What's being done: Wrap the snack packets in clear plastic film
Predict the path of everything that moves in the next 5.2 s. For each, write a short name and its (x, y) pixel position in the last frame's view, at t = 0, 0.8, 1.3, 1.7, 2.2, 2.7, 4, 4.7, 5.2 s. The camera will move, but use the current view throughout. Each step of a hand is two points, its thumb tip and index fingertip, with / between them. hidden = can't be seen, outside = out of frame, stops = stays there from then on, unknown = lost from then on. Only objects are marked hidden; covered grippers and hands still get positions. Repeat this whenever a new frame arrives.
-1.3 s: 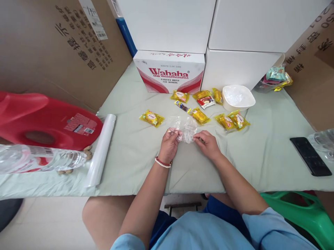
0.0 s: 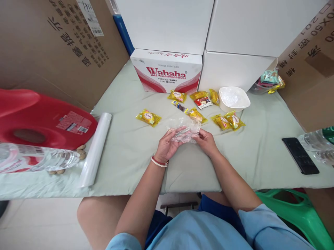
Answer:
clear plastic film sheet: (185, 130) (189, 133) (189, 136) (184, 137) (186, 127) (192, 137) (191, 155) (186, 165) (179, 162)
left hand: (177, 130)/(175, 135) (173, 130)/(170, 131) (170, 128)/(166, 131) (167, 127)/(164, 131) (167, 127)/(164, 130) (175, 130)/(172, 131) (174, 144)/(183, 126) (165, 141)/(163, 145) (163, 145)/(161, 148)
right hand: (190, 136)/(191, 134) (209, 131)/(200, 122) (213, 122)/(199, 122) (199, 142)/(193, 133) (212, 124)/(214, 124) (196, 128)/(192, 117) (196, 171)/(190, 169) (221, 179)/(215, 174) (197, 164)/(198, 166)

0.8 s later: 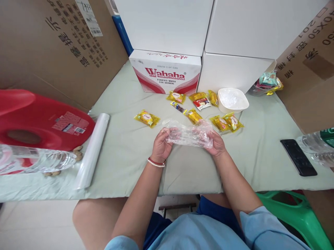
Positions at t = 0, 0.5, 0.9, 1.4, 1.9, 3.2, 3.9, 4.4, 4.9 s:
clear plastic film sheet: (188, 135) (187, 137) (182, 138) (185, 128) (190, 138) (190, 157) (184, 167) (178, 164) (188, 168)
left hand: (171, 131)/(169, 133) (168, 129)/(164, 132) (165, 129)/(162, 132) (166, 128)/(162, 131) (173, 131)/(171, 132) (172, 145)/(182, 127) (163, 142)/(162, 146) (162, 147)/(159, 150) (160, 152)/(158, 153)
right hand: (207, 133)/(199, 124) (212, 123)/(198, 124) (198, 143)/(191, 134) (211, 126)/(213, 126) (194, 129)/(190, 119) (194, 173)/(188, 171) (220, 181)/(213, 176) (196, 166)/(196, 168) (211, 154)/(214, 157)

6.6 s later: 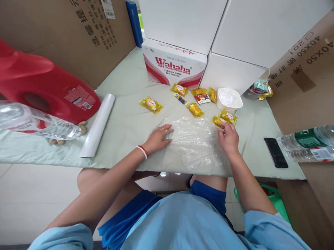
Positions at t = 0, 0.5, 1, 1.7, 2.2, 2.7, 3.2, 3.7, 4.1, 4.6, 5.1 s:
clear plastic film sheet: (193, 144) (190, 146) (191, 145) (191, 146) (184, 143) (183, 149) (183, 152) (184, 150) (184, 147) (184, 151) (182, 152)
red and white snack packet: (202, 99) (202, 99) (202, 99) (202, 99) (202, 99) (202, 99) (202, 99) (199, 98) (204, 92) (180, 142) (179, 143)
left hand: (170, 140)/(173, 131) (170, 136)/(173, 131) (168, 134)/(174, 133) (176, 130)/(175, 121) (170, 130)/(169, 120) stops
right hand: (218, 129)/(217, 125) (163, 182)/(159, 168) (158, 175)/(155, 163) (169, 166)/(166, 151) (208, 150)/(207, 143) (169, 205)/(163, 200) (193, 115)/(194, 105) (204, 104)/(201, 96) (207, 90)/(207, 92) (180, 133)/(179, 131) (179, 149)/(176, 136)

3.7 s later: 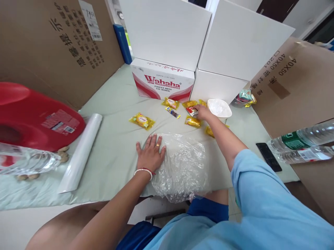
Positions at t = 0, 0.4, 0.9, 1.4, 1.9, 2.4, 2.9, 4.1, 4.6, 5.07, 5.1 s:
clear plastic film sheet: (181, 167) (181, 163) (181, 168) (180, 169) (181, 168) (181, 169) (181, 165) (176, 166) (177, 157) (177, 150) (177, 149)
red and white snack packet: (192, 111) (196, 105) (177, 159) (176, 160) stops
slim blue and yellow snack stick: (173, 112) (173, 112) (173, 112) (173, 112) (171, 112) (177, 133) (174, 158) (178, 158) stops
left hand: (164, 147)/(161, 137) (164, 147)/(162, 137) (164, 147)/(162, 137) (164, 147)/(162, 137) (164, 147)/(162, 137) (164, 147)/(162, 137) (164, 147)/(162, 137) (160, 180)/(165, 169) (154, 177)/(156, 177) (144, 143)/(140, 135) (140, 142)/(137, 134)
right hand: (197, 116)/(194, 108) (199, 104)/(199, 105) (176, 150)/(175, 146) (176, 166)/(172, 153) (175, 121)/(174, 112) (180, 133)/(176, 128) (181, 159)/(175, 156) (199, 205)/(196, 181) (206, 173)/(202, 173) (205, 151)/(203, 147) (206, 151)/(203, 146)

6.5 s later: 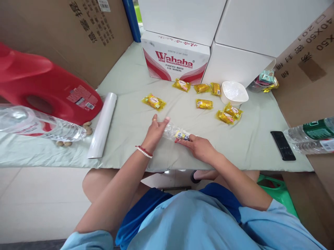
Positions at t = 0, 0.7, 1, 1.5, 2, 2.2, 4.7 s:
clear plastic film sheet: (175, 134) (197, 140) (195, 142) (185, 138) (195, 139) (197, 141) (275, 78)
red and white snack packet: (181, 138) (193, 142) (188, 140) (185, 140) (194, 140) (195, 140) (277, 79)
slim blue and yellow snack stick: (182, 135) (195, 140) (189, 138) (185, 136) (195, 140) (199, 144) hidden
right hand: (188, 146)/(177, 141) (204, 139)/(200, 137) (204, 145)/(204, 144) (187, 133)/(187, 136) (200, 136)/(196, 141) (201, 142)/(200, 143) (243, 79)/(242, 83)

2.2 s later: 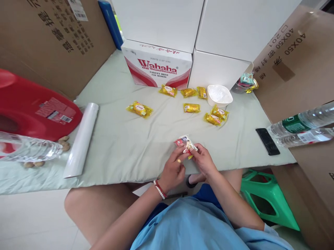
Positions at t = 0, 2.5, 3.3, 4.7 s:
clear plastic film sheet: (185, 146) (255, 80) stops
red and white snack packet: (183, 145) (256, 80) stops
clear plastic film sheet: hidden (224, 86) (195, 145) (181, 156)
right hand: (189, 146)/(189, 147) (226, 82)/(225, 85) (202, 129)/(202, 132) (202, 151)/(204, 153)

